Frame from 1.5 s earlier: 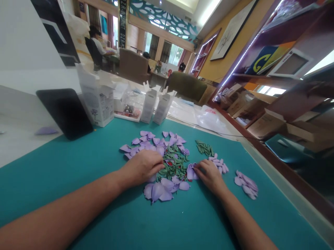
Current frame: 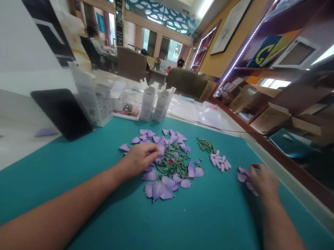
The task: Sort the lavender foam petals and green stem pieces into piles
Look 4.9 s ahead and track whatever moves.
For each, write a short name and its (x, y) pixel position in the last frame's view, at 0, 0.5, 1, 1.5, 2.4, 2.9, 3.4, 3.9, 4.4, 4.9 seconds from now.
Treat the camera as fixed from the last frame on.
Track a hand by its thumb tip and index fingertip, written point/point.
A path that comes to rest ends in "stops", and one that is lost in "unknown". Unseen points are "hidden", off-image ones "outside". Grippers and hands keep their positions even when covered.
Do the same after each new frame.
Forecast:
left hand: (160, 153)/(156, 160) (132, 121)/(131, 134) (130, 120)/(130, 132) (171, 188)/(169, 179) (154, 166)/(157, 152) (153, 151)/(154, 148) (156, 174)/(158, 156) (160, 164)/(160, 157) (162, 165)/(161, 160) (158, 153)/(157, 154)
right hand: (249, 165)/(248, 169) (205, 162)/(204, 155) (183, 151)/(184, 146) (171, 142)/(168, 143) (168, 149)/(164, 145) (182, 140)/(177, 139) (180, 142)/(175, 141) (172, 140)/(163, 137) (168, 140)/(167, 138) (167, 143)/(172, 145)

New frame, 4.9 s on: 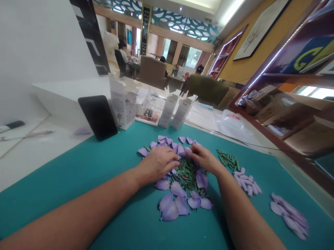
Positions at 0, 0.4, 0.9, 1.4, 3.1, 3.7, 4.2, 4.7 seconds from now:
small lavender petal: (188, 151) (219, 149) (294, 195) hidden hidden hidden hidden hidden
right hand: (187, 153)/(192, 156) (218, 151)/(218, 155) (296, 194)/(292, 200) unknown

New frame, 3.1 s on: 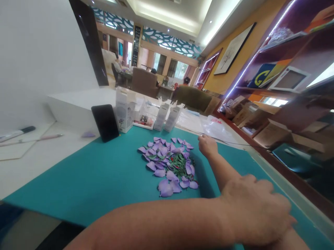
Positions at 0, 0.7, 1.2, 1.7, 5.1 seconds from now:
right hand: (201, 142)/(199, 142) (201, 148)/(198, 148) (203, 150)/(200, 150) (204, 151)/(200, 152) (198, 201)/(190, 208)

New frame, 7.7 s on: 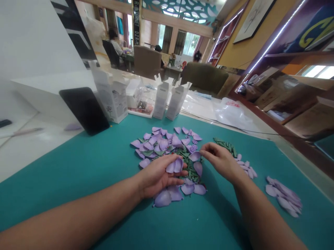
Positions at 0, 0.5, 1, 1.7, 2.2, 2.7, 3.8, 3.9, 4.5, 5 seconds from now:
stack of lavender petals: (175, 166) (175, 171) (172, 166) (173, 168) (166, 160) (165, 159) (165, 163) stops
left hand: (178, 155)/(182, 159) (179, 158)/(183, 160) (176, 154)/(182, 156) (173, 149)/(182, 157) (172, 148)/(175, 150) (169, 144)/(174, 147) (173, 148)/(176, 150) (172, 147)/(175, 149) stops
right hand: (200, 151)/(201, 155) (199, 167)/(199, 170) (190, 190)/(188, 193) (186, 165)/(183, 167) (168, 223)/(161, 222) (156, 232)/(152, 241) (183, 170)/(179, 173) (182, 179)/(180, 181) (175, 178)/(175, 177) (176, 168)/(180, 172)

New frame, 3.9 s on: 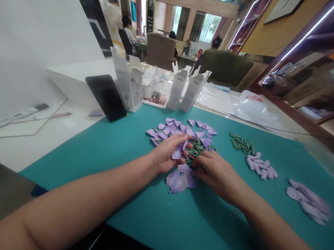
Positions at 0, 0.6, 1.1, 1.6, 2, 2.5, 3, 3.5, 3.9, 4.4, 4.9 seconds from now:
stack of lavender petals: (180, 151) (179, 151) (179, 150) (178, 147) (178, 149) (178, 148) (184, 159) (182, 161) (182, 160) (183, 158) (181, 161)
left hand: (189, 137)/(191, 138) (189, 136)/(191, 139) (189, 135)/(190, 138) (186, 134)/(189, 136) (186, 135)/(189, 137) (182, 131)/(187, 136) (187, 136)/(196, 148) (197, 152)/(195, 144) (196, 153)/(195, 144) (194, 142)/(195, 145) (185, 135)/(195, 148)
right hand: (196, 168)/(194, 170) (188, 167)/(188, 166) (190, 157)/(193, 162) (179, 173)/(183, 172) (185, 168)/(181, 168) (192, 166)/(190, 166) (198, 156)/(190, 145) (219, 174)/(217, 177) (218, 184)/(216, 181) (220, 178)/(223, 177) (188, 152)/(184, 147)

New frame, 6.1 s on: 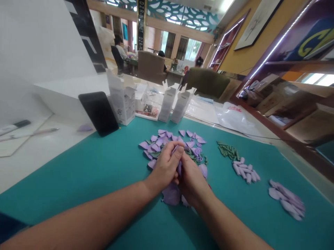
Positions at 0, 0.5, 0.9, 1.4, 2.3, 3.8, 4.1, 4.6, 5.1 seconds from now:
stack of lavender petals: (178, 160) (191, 156) (201, 167) (262, 197) (258, 194) (260, 198) stops
lavender petal: hidden hidden hidden hidden hidden hidden (192, 153) (185, 173) (191, 192)
left hand: (184, 148)/(185, 148) (191, 153)/(190, 149) (193, 154)/(192, 149) (193, 153)/(193, 154) (194, 154)/(194, 161) (177, 145)/(180, 150) (183, 153)/(185, 158) (185, 153)/(193, 168) (202, 186)/(204, 192)
right hand: (178, 147)/(169, 151) (182, 151)/(182, 156) (193, 155)/(191, 161) (257, 193)/(256, 196) (248, 192)/(247, 187) (201, 156)/(198, 156) (197, 156)/(194, 157) (191, 163)/(191, 166) (185, 147)/(185, 146)

